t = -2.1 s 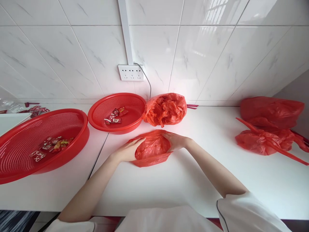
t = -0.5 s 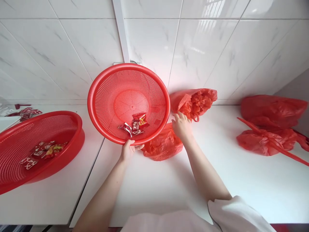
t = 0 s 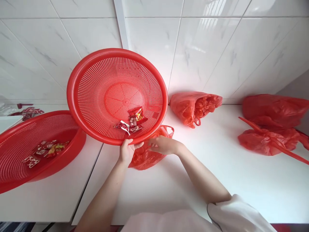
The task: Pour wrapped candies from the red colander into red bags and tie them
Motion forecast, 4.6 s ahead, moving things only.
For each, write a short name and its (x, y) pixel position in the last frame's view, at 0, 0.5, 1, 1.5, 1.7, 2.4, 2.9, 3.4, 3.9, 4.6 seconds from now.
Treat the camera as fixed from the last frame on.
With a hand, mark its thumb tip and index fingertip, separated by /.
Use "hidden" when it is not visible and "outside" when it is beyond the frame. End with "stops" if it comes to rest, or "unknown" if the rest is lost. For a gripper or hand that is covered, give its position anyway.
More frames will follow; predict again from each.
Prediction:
small red colander: (117, 97) (152, 99) (138, 98) (113, 93) (114, 94) (135, 97) (116, 97) (129, 98) (142, 99) (139, 99)
red plastic bag: (149, 151) (144, 159) stops
red and white candy packet: (125, 127) (137, 129) (152, 129) (146, 143) (140, 156) stops
small dark red candy: hidden hidden hidden hidden (136, 127) (149, 137) (153, 137) hidden hidden hidden
small red and white candy: hidden hidden hidden hidden hidden hidden (130, 126) (148, 133) (149, 139) (150, 147)
left hand: (133, 138)/(135, 134) (146, 146)/(148, 141) (138, 141)/(140, 135) (128, 137)/(128, 132) (129, 137)/(129, 132) (136, 140)/(141, 136) (129, 136)/(132, 132) unknown
right hand: (151, 149)/(150, 149) (141, 142)/(141, 124) (151, 130)/(149, 130) (147, 142)/(147, 141) (152, 138)/(151, 134) (149, 141)/(143, 135) (153, 140)/(148, 138) (148, 141)/(144, 130) (148, 142)/(146, 139) (154, 129)/(152, 128)

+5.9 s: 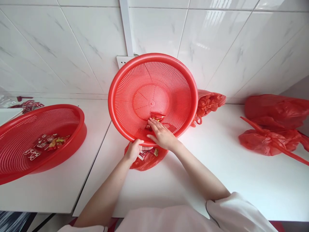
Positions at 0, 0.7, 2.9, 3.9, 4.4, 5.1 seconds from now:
small red colander: hidden (132, 96) (124, 95) (128, 95) (129, 95) (119, 91)
square red and gold candy packet: (157, 118) (157, 118) (156, 123) (161, 124) (159, 127) (156, 138)
brown and white candy: (151, 123) (150, 140) (153, 143) (153, 143) (153, 143) hidden
right hand: (148, 136)/(147, 123) (151, 138)/(151, 136) (160, 122)/(159, 135) (162, 121)/(156, 127) (161, 121)/(156, 127) (153, 136)/(152, 134)

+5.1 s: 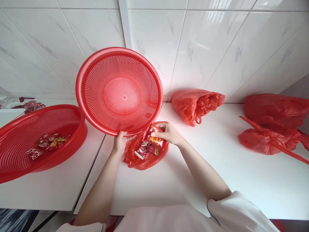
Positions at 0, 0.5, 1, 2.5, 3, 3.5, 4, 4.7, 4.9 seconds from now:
small red colander: (119, 92) (119, 91) (132, 87) (132, 108) stops
large red colander: (39, 140) (39, 140) (39, 140) (5, 193) (38, 146) (40, 139) stops
red plastic bag: (146, 149) (146, 149) (146, 149) (146, 149) (146, 149) (146, 149) (148, 151) (162, 133) (161, 129)
square red and gold candy packet: (155, 137) (152, 147) (152, 147) (152, 147) (152, 147) (152, 147) (152, 147) hidden hidden
left hand: (127, 132)/(131, 129) (118, 132)/(121, 128) (73, 163)/(38, 162) unknown
right hand: (152, 135)/(151, 133) (158, 126)/(157, 114) (172, 118)/(178, 110) (92, 173)/(91, 157) (79, 152)/(77, 140) (125, 151)/(119, 149) (163, 128)/(167, 133) (201, 102)/(208, 81) (201, 98)/(208, 81)

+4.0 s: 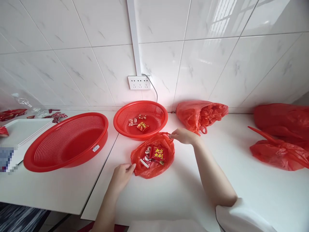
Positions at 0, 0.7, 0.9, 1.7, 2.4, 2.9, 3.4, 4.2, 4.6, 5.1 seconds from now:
red plastic bag: (153, 156) (163, 136) (163, 132) (158, 145) (154, 144) (156, 140) (155, 144) (164, 130) (169, 150) (182, 152)
left hand: (136, 163)/(132, 175) (123, 136)/(123, 132) (124, 120)/(123, 113) (164, 133)/(166, 140) (152, 121)/(162, 127) (147, 138)/(154, 140) (154, 135)/(157, 134) (132, 114)/(133, 127) (151, 131)/(151, 136) (142, 125)/(142, 127)
right hand: (168, 136)/(172, 141) (198, 111)/(203, 95) (199, 108)/(205, 94) (170, 130)/(161, 127) (170, 126)/(168, 123) (166, 122)/(160, 119) (165, 122)/(165, 121) (231, 100)/(214, 106) (193, 120)/(192, 124) (193, 153)/(182, 147)

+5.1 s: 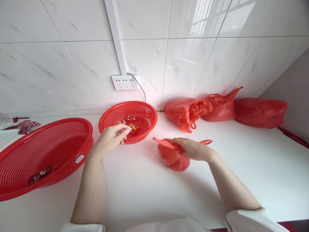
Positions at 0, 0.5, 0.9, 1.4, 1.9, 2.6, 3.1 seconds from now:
red plastic bag: (174, 155) (247, 148) (260, 149) stops
red bag stuffed with bags: (187, 113) (187, 113) (187, 113) (183, 115) (178, 112) (177, 115) (187, 119)
red plastic bag: hidden hidden (199, 109) (204, 104) (199, 101) (131, 121) (131, 127)
left hand: (130, 130)/(131, 133) (129, 130)/(130, 132) (133, 132)/(134, 134) (136, 132)/(137, 135) (140, 131)/(142, 132) (128, 118)/(131, 126) (115, 117)/(126, 124)
right hand: (184, 152)/(174, 148) (237, 132)/(236, 131) (194, 115)/(200, 107) (214, 105)/(207, 106) (220, 105)/(211, 98) (170, 121)/(171, 113) (176, 125)/(169, 121)

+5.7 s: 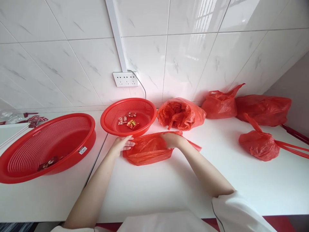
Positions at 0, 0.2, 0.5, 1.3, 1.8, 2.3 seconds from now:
small red colander: (128, 117) (128, 117) (127, 116) (141, 109) (133, 107) (116, 106)
left hand: (133, 138)/(135, 140) (133, 135)/(138, 136) (129, 136)/(131, 134) (139, 144)/(141, 138) (136, 143)/(137, 139) (127, 139)/(128, 136)
right hand: (166, 147)/(161, 142) (152, 149)/(145, 139) (149, 154)/(143, 146) (143, 141)/(145, 125) (154, 124)/(152, 127) unknown

